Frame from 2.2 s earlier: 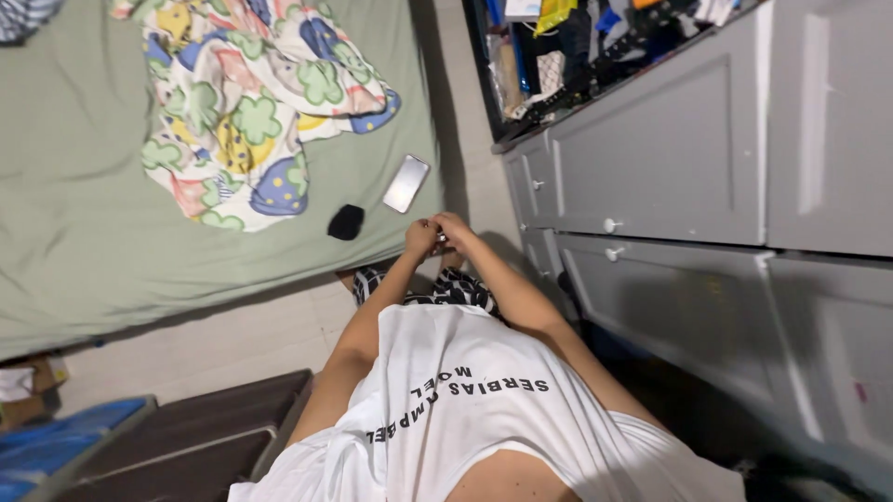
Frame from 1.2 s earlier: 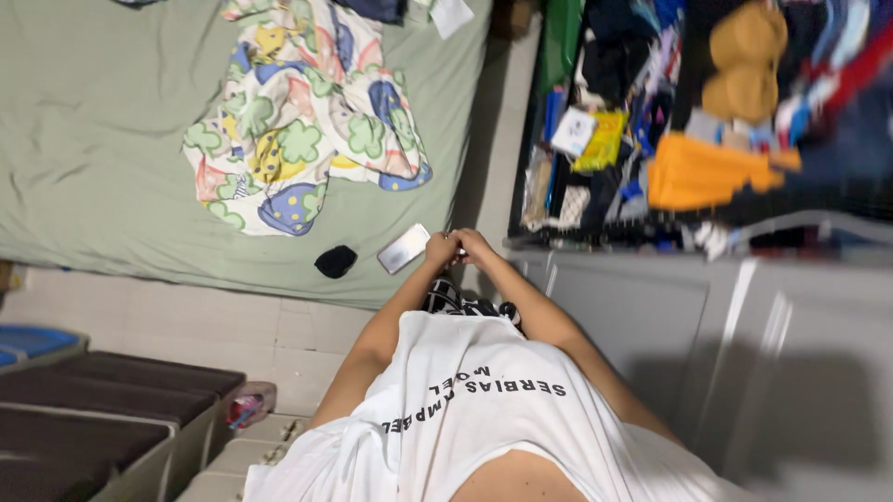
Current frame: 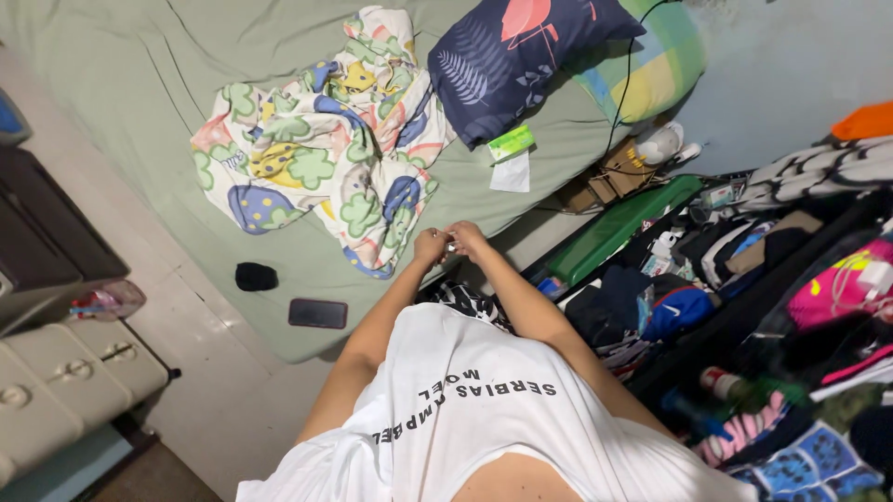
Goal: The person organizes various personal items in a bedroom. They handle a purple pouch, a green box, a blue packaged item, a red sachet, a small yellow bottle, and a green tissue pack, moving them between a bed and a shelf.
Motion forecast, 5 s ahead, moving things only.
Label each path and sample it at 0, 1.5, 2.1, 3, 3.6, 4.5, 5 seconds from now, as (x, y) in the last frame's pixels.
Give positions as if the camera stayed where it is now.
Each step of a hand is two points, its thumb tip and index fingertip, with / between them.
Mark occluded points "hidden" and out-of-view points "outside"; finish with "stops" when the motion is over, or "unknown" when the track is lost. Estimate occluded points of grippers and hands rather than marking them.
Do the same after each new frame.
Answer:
green tissue pack: (511, 153) (514, 125) (506, 125) (459, 226) (365, 328) (213, 438) outside
crumpled white tissue: (451, 247) hidden hidden (468, 252) (387, 340) (271, 408) (161, 497)
left hand: (447, 227)/(450, 235) (507, 146)/(512, 150) (490, 164)/(495, 166) (443, 220)/(453, 227) (345, 316)/(358, 317) (221, 413)/(233, 405) outside/(122, 490)
right hand: (443, 219)/(434, 222) (511, 144)/(505, 113) (506, 131)/(491, 114) (435, 211)/(434, 217) (367, 302)/(373, 292) (264, 401)/(208, 388) (139, 477)/(78, 453)

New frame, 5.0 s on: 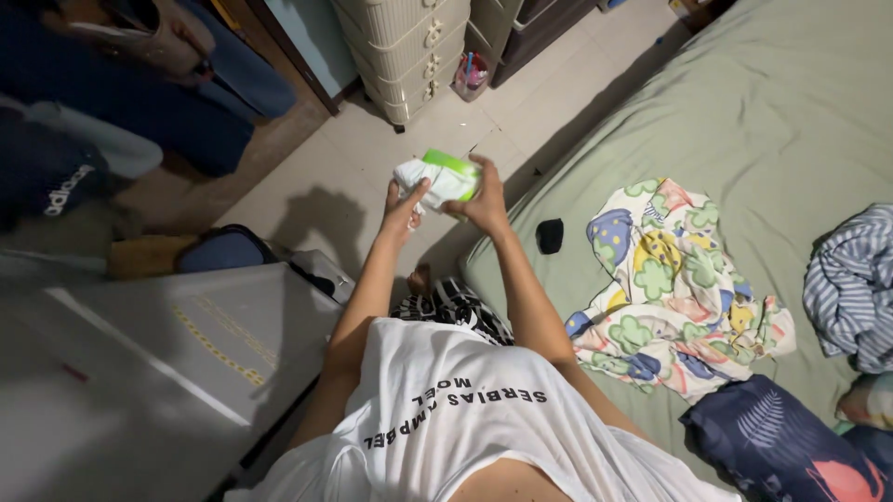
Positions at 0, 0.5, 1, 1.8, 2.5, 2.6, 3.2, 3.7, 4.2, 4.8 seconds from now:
green tissue pack: (440, 180) (471, 70) outside outside outside outside outside outside outside outside
crumpled white tissue: (414, 218) (463, 91) outside outside outside outside outside outside outside outside
left hand: (426, 183)/(414, 178) (453, 98)/(438, 33) outside outside outside outside outside outside outside outside
right hand: (447, 206)/(473, 157) (492, 104)/(520, 23) outside outside outside outside outside outside outside outside

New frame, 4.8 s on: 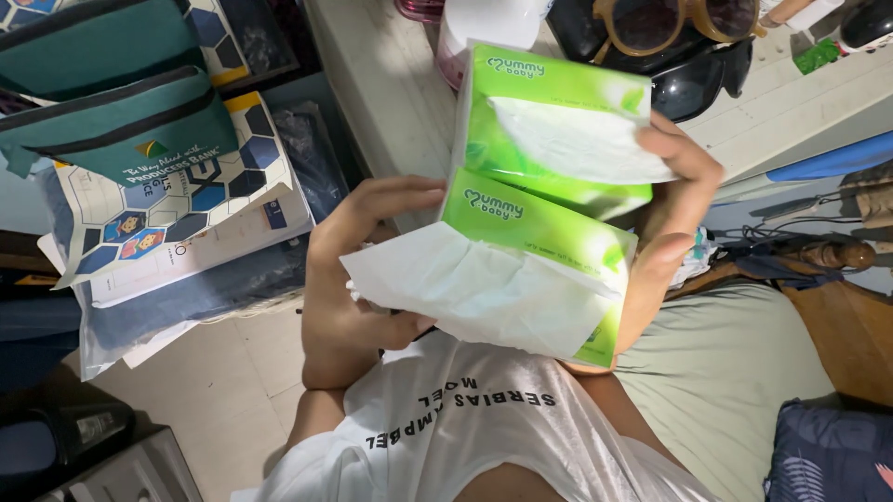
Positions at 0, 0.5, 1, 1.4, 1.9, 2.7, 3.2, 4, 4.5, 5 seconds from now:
green tissue pack: (527, 268) (520, 262) (548, 208) (512, 174) (494, 157) (490, 178) (490, 178) hidden hidden hidden
green tissue pack: (555, 125) (550, 137) (624, 119) (618, 113) (610, 114) (652, 153) (652, 153) hidden hidden hidden
crumpled white tissue: (357, 291) (373, 261) (387, 233) (444, 291) (453, 297) (671, 318) hidden hidden outside outside
left hand: (432, 318)/(435, 196) (436, 321)/(433, 196) (442, 198)/(369, 166) (509, 281)/(449, 229) (504, 270)/(438, 243) (653, 324)/(678, 325) (665, 407)/(687, 337) outside outside outside
right hand: (689, 246)/(639, 154) (686, 242)/(650, 121) (714, 249)/(690, 148) (650, 194)/(677, 136) (653, 198)/(684, 149) (603, 348)/(605, 324) (594, 359)/(599, 335) outside outside outside

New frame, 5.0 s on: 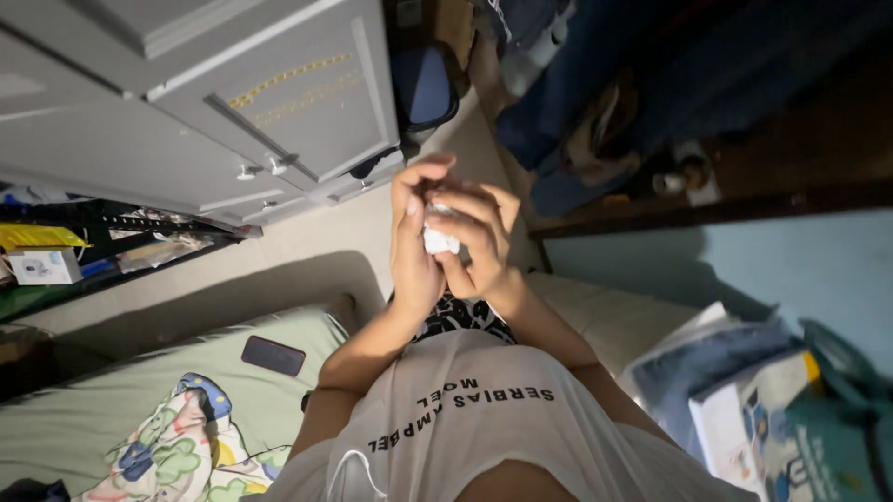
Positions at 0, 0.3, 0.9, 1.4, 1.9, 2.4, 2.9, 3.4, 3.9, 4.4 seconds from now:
crumpled white tissue: (441, 233) (449, 119) (441, 105) (436, 99) (435, 74) hidden hidden hidden hidden hidden
left hand: (413, 202)/(443, 176) (429, 83)/(465, 87) (435, 97)/(427, 97) (441, 94)/(436, 81) (426, 87)/(421, 88) (433, 115)/(430, 121) (451, 65)/(462, 62) (545, 148)/(557, 155) (617, 431)/(636, 438) outside
right hand: (437, 245)/(438, 216) (448, 123)/(449, 107) (444, 111)/(449, 106) (435, 103)/(441, 102) (420, 92)/(419, 81) (429, 123)/(430, 125) (472, 55)/(453, 52) (567, 155)/(578, 128) (630, 464)/(664, 440) outside

